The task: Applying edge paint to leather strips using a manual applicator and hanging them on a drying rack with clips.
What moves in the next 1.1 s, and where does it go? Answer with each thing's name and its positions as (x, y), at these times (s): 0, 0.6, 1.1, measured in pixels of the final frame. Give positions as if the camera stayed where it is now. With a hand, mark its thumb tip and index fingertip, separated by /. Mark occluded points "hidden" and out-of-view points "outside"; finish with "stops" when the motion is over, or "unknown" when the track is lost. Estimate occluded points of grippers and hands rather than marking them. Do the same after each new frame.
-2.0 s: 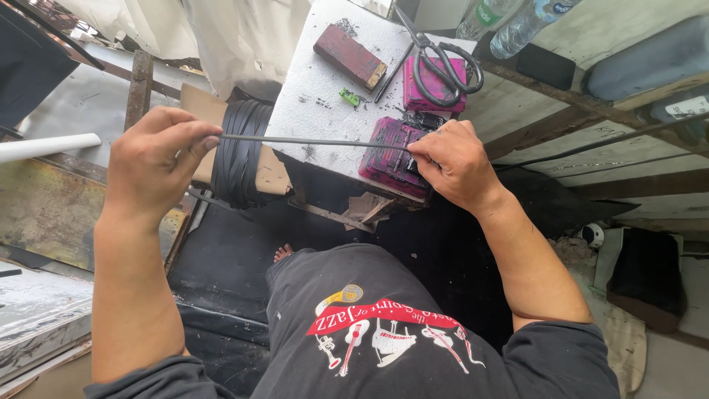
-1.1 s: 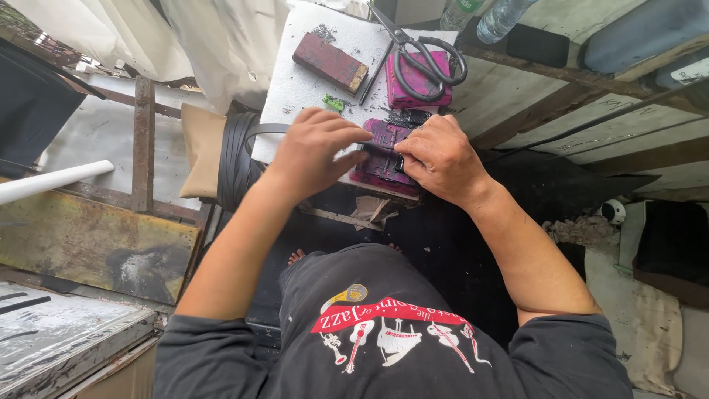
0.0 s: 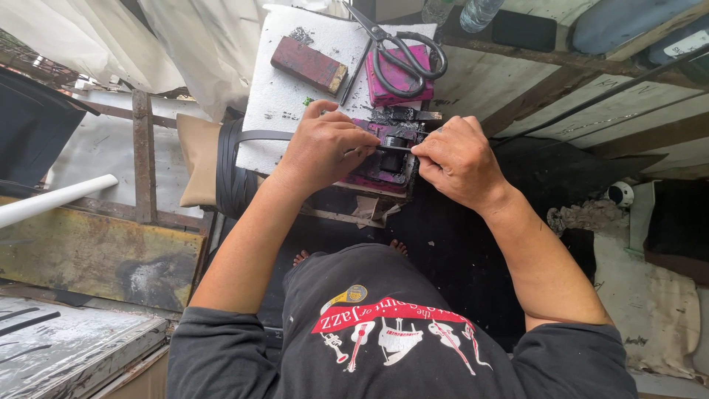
long black leather strip: (264, 135) (421, 152) (439, 157)
right hand: (423, 148)/(419, 156) (475, 157)/(470, 165) (531, 168)/(522, 174)

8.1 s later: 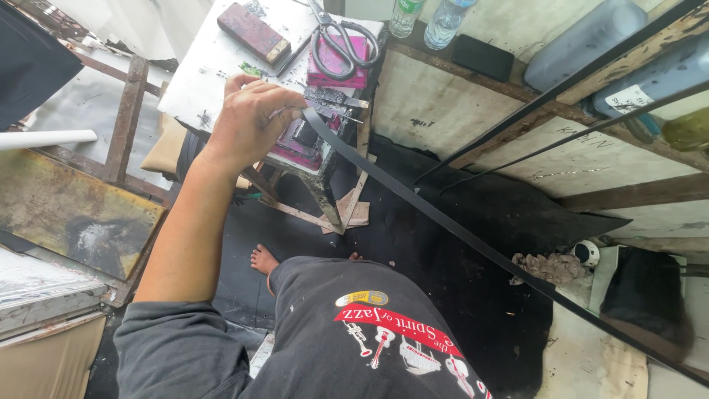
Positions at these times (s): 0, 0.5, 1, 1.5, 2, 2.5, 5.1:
long black leather strip: (487, 249) (481, 252) (514, 295) (479, 286) (510, 316) outside outside
left hand: (303, 112)/(304, 109) (326, 113)/(326, 111) (412, 154)/(411, 149) (525, 187)/(513, 180) outside outside outside

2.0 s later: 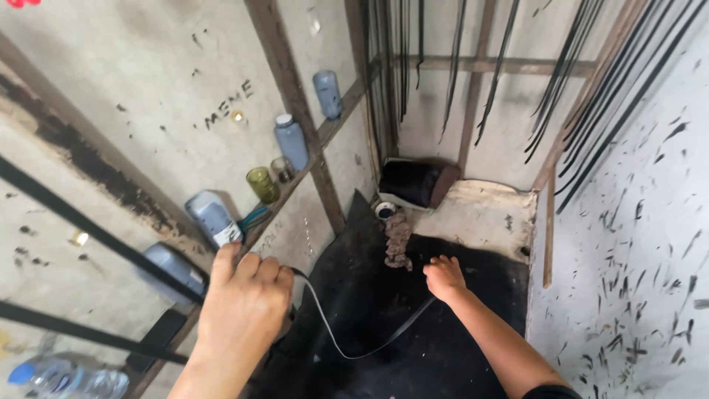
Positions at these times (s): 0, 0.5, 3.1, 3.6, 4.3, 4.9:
long black leather strip: (354, 357) (420, 277) (480, 31) (467, 4) outside outside
left hand: (272, 276)/(277, 285) (399, 195)/(397, 198) (402, 102)/(397, 97) outside outside outside
right hand: (430, 274)/(427, 279) (414, 207)/(415, 199) outside outside outside outside

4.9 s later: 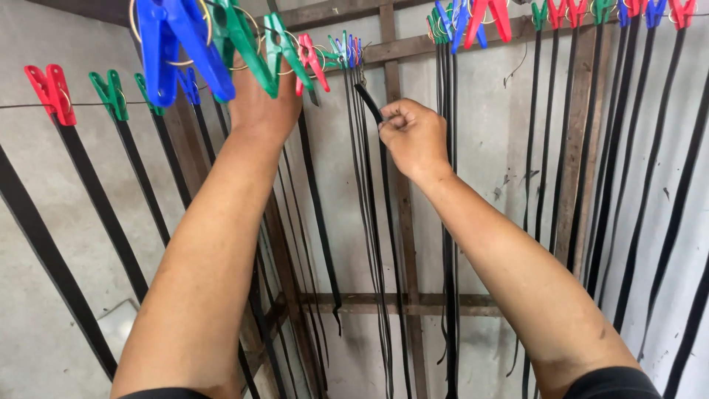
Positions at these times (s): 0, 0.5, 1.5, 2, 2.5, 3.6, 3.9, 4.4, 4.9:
long black leather strip: (394, 249) (394, 240) (399, 246) (399, 247) (375, 253) (373, 255) (375, 251) stops
green plastic clothespin: (330, 58) (333, 68) (338, 72) (340, 73) hidden hidden hidden hidden hidden
left hand: (279, 72)/(284, 52) (280, 68)/(269, 58) (267, 52)/(258, 77) (294, 63)/(288, 77) (313, 76)/(330, 34) (303, 122)/(300, 90) (306, 122)/(301, 97) (303, 141)/(306, 102) (372, 279)/(374, 267)
right hand: (387, 125)/(381, 116) (386, 106)/(378, 95) (393, 113)/(379, 94) (385, 117)/(372, 105) (363, 132)/(349, 107) (356, 124)/(346, 95) (354, 123)/(348, 100) (350, 131)/(351, 107) (373, 196)/(377, 183)

